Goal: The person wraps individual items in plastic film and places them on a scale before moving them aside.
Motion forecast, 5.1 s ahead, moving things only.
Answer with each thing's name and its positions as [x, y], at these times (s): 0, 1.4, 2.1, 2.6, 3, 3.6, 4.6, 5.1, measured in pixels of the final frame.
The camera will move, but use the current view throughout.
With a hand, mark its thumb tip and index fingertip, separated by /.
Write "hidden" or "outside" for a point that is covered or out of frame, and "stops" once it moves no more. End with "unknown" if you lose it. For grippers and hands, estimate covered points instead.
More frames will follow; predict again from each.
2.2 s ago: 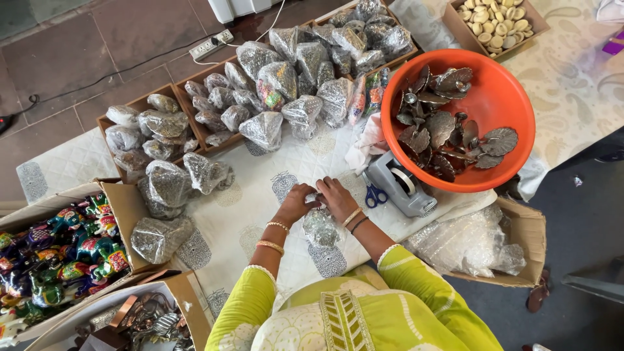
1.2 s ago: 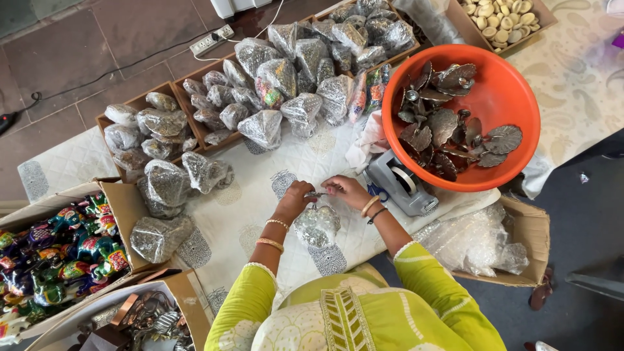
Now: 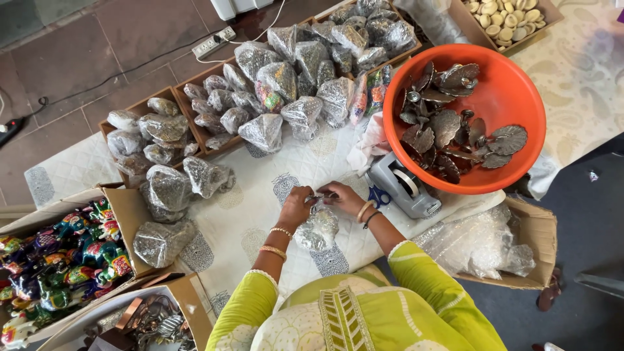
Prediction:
bubble-wrapped metal ornament: [316, 227] [317, 231] [318, 205] [320, 208] [262, 216] [208, 203] [253, 163] [254, 154]
left hand: [313, 200]/[312, 196] [311, 201]/[312, 198] [307, 199]/[313, 196] [314, 203]/[320, 196] [254, 216]/[259, 209] [203, 219]/[204, 209] [245, 175]/[246, 168] [244, 169]/[243, 162]
right hand: [321, 202]/[320, 193] [319, 203]/[326, 197] [332, 207]/[327, 201] [346, 200]/[336, 200] [347, 219]/[345, 214] stops

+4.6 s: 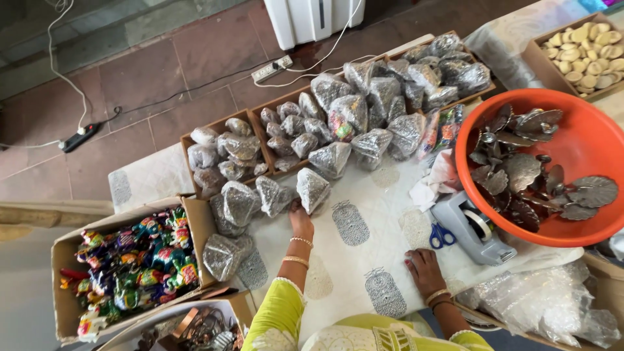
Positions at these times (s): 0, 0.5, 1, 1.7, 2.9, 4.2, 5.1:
left hand: [303, 201]/[305, 194] [303, 196]/[303, 189] [287, 207]/[291, 209] [295, 188]/[289, 187] [317, 183]/[303, 171] [363, 287]/[361, 259] [349, 290]/[345, 264]
right hand: [407, 261]/[408, 253] [407, 262]/[408, 254] [408, 256]/[410, 250] [411, 258]/[414, 252] [405, 261]/[407, 254] [402, 257]/[411, 240] [485, 310]/[491, 298]

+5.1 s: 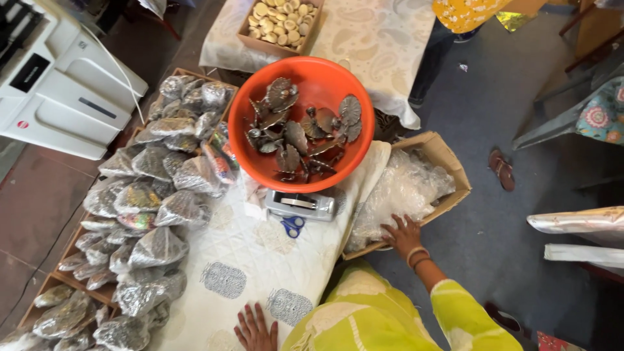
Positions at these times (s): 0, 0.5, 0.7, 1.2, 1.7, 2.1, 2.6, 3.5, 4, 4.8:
clear bubble wrap sheet: hidden hidden [411, 198] [423, 190] [438, 180] [420, 194] [395, 205] [333, 240] [281, 267] [281, 261]
left hand: [276, 317]/[255, 301] [270, 329]/[249, 307] [272, 335]/[249, 315] [270, 339]/[250, 314] [280, 309]/[276, 304] [375, 238]/[365, 206] [354, 221]/[358, 216] [301, 241]/[302, 235] [243, 258]/[243, 250] [251, 252]/[244, 251]
right hand: [382, 237]/[382, 224] [398, 204]/[395, 210] [426, 201]/[445, 199] [452, 170]/[456, 165] [500, 156]/[479, 154] [390, 217]/[388, 210] [421, 219]/[426, 196] [375, 240]/[374, 212] [461, 182]/[469, 170] [431, 189]/[439, 182]

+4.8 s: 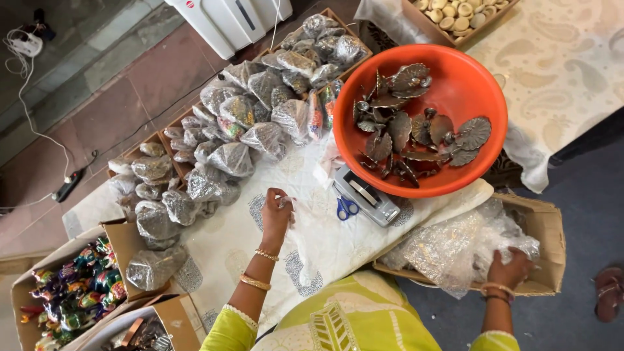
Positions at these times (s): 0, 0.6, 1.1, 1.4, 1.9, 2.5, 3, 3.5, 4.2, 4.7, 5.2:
clear bubble wrap sheet: [310, 224] [320, 230] [311, 224] [317, 220] [315, 222] [313, 220] [301, 214] [306, 218] [302, 214] [311, 204] [318, 207]
left hand: [291, 201]/[286, 196] [319, 224]/[311, 208] [271, 206]/[269, 207] [305, 230]/[307, 220] [306, 251]/[307, 216] [306, 249]/[306, 209] [298, 213]/[283, 184] [295, 241]/[285, 221] [283, 232]/[276, 216] [304, 228]/[297, 200] [307, 217]/[303, 190]
right hand: [496, 250]/[510, 249] [335, 218]/[334, 204] [337, 193]/[337, 198] [333, 190]/[339, 189] [316, 203]/[315, 199] [303, 192]/[306, 183] [295, 209]/[292, 192] [295, 213]/[294, 188] [297, 213]/[293, 189] [326, 235]/[326, 211] [337, 231]/[343, 212]

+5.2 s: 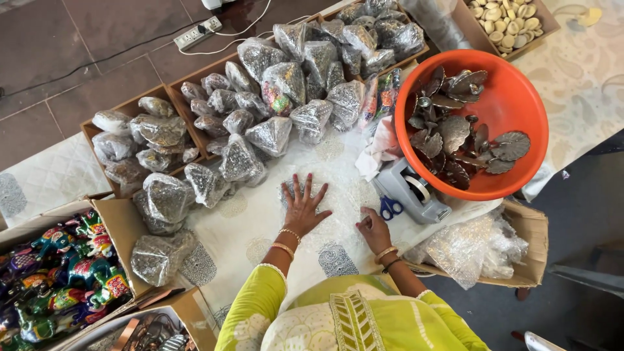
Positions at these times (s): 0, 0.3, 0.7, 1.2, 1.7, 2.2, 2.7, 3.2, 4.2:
clear bubble wrap sheet: [333, 200] [333, 199] [332, 194] [336, 190] [340, 189] [333, 192] stops
left hand: [333, 212]/[327, 183] [334, 212]/[327, 182] [335, 211]/[327, 182] [335, 209]/[327, 179] [335, 208]/[327, 178] [332, 234]/[324, 203] [317, 239]/[311, 234] [335, 233]/[334, 205] [325, 229]/[319, 214]
right hand: [356, 226]/[361, 208] [359, 227]/[364, 214] [362, 228]/[364, 220] [364, 227]/[365, 222] [381, 230]/[382, 225] [338, 223]/[341, 187] [338, 226]/[340, 189] [395, 252]/[399, 242] [528, 145]/[539, 138]

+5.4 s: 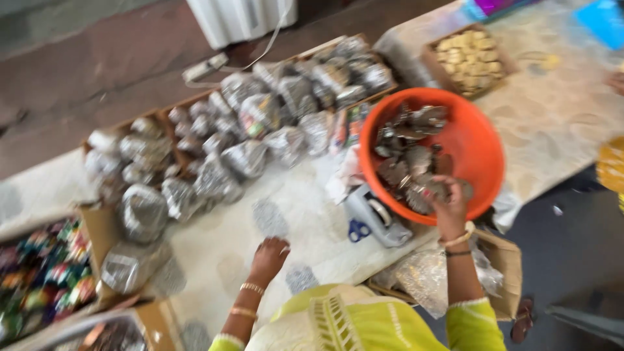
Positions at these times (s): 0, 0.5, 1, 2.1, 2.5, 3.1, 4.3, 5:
leaf-shaped metal ornament: [429, 193] [301, 220] [299, 218] [301, 215] [297, 236] [300, 241] [303, 239] [308, 238]
white and pink cloth: [345, 175] [345, 175] [345, 175] [345, 175] [345, 175] [355, 174] [309, 247] [354, 175]
left hand: [288, 252]/[287, 247] [288, 260]/[292, 243] [293, 260]/[294, 244] [293, 259]/[299, 247] [296, 230]/[291, 225] [292, 228]/[295, 226] [295, 222]/[300, 233] [301, 229]/[302, 225]
right hand: [425, 193]/[436, 180] [301, 221]/[301, 203] [295, 236]/[282, 213] [300, 220]/[315, 216] [300, 244]/[301, 235] [344, 183]/[344, 176] [303, 252]/[303, 242] [313, 230]/[321, 215]

